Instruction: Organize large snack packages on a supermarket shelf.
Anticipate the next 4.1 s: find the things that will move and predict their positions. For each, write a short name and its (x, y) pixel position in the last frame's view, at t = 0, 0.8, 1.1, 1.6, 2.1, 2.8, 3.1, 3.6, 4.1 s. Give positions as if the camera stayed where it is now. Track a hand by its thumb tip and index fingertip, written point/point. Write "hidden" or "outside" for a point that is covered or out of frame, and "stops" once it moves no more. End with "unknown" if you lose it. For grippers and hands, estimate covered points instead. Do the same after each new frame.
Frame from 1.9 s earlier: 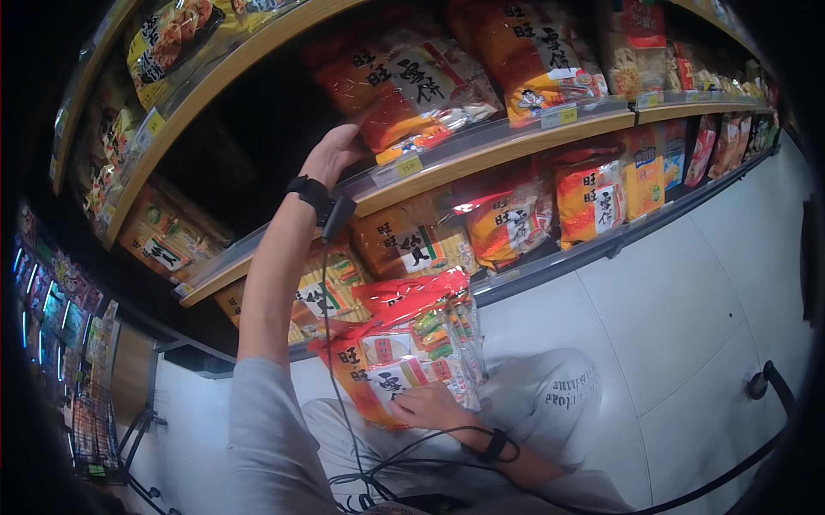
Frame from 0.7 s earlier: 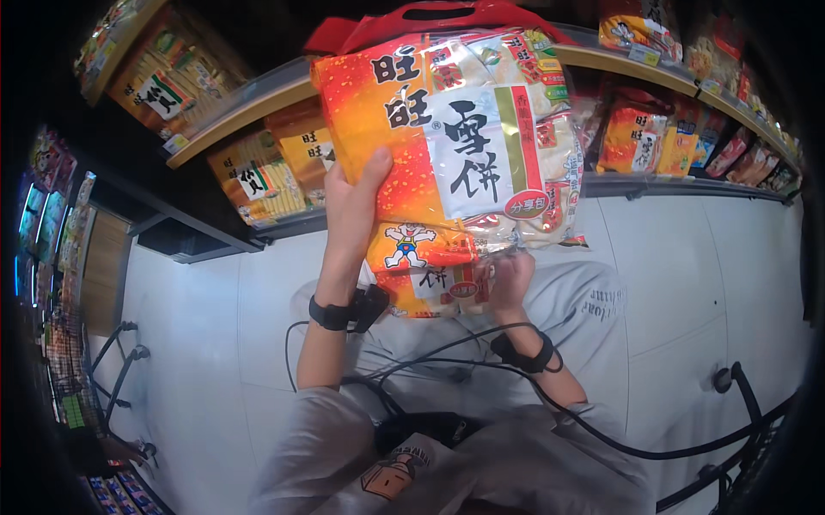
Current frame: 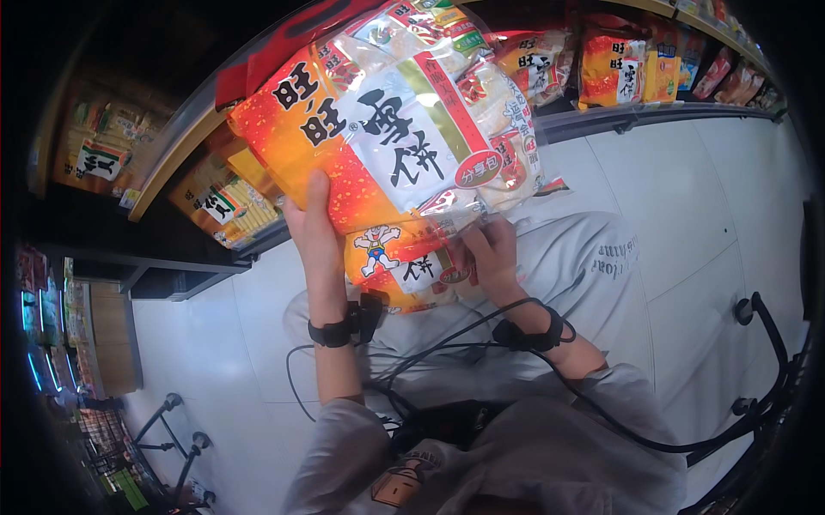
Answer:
large orange Want Want rice cracker bag: (387, 129) (395, 151) (376, 141) (296, 221) (336, 210) (392, 175) (399, 170) (405, 171) (412, 181)
left hand: (312, 172)/(316, 160) (304, 154)/(321, 145) (267, 199)/(302, 164) (279, 214)/(325, 177) (274, 277)/(307, 216) (296, 172)/(307, 159) (308, 158)/(316, 146) (303, 159)/(310, 143) (315, 170)/(318, 146)
right hand: (456, 229)/(457, 233) (461, 248)/(458, 259) (463, 273)/(451, 287) (448, 299)/(373, 317) (458, 293)/(445, 224) (441, 256)/(440, 265) (431, 273)/(425, 272) (436, 276)/(433, 270) (434, 290)/(426, 295)

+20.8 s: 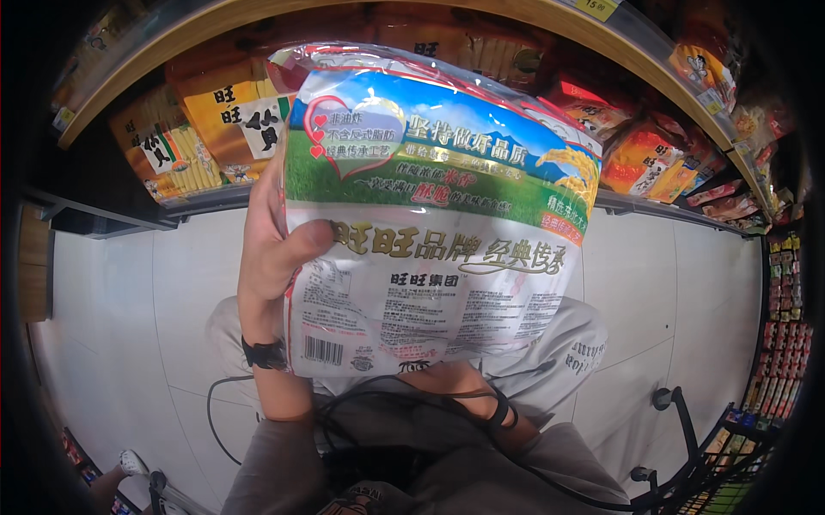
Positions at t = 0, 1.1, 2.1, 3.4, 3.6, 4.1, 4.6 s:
left hand: (322, 230)/(316, 135) (324, 226)/(315, 135) (321, 229)/(302, 139) (323, 228)/(300, 141) (319, 228)/(298, 141) (322, 223)/(319, 145) (317, 208)/(328, 142)
right hand: (394, 371)/(383, 341) (396, 371)/(387, 341) (396, 378)/(385, 338) (395, 375)/(382, 342) (393, 374)/(383, 341) (393, 363)/(381, 334) (424, 363)/(419, 364)

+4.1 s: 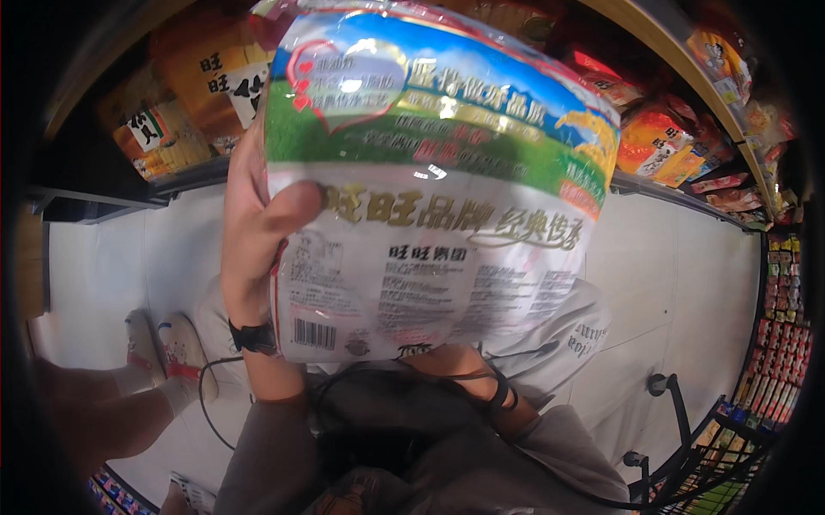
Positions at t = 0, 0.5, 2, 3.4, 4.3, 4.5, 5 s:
large orange Want Want rice cracker bag: (433, 191) (423, 188) (421, 183) (348, 240) (538, 405) (512, 331) (440, 393)
left hand: (307, 186)/(308, 102) (301, 167)/(317, 97) (316, 131)/(326, 82) (290, 326)/(321, 304) (415, 489)/(291, 206) (419, 381)/(322, 248) (476, 366)/(478, 302)
right hand: (390, 338)/(377, 308) (422, 339)/(417, 340) (416, 342)/(410, 345) (404, 422)/(396, 389) (534, 476)/(469, 475) (547, 478)/(459, 486) (471, 403)/(441, 414)

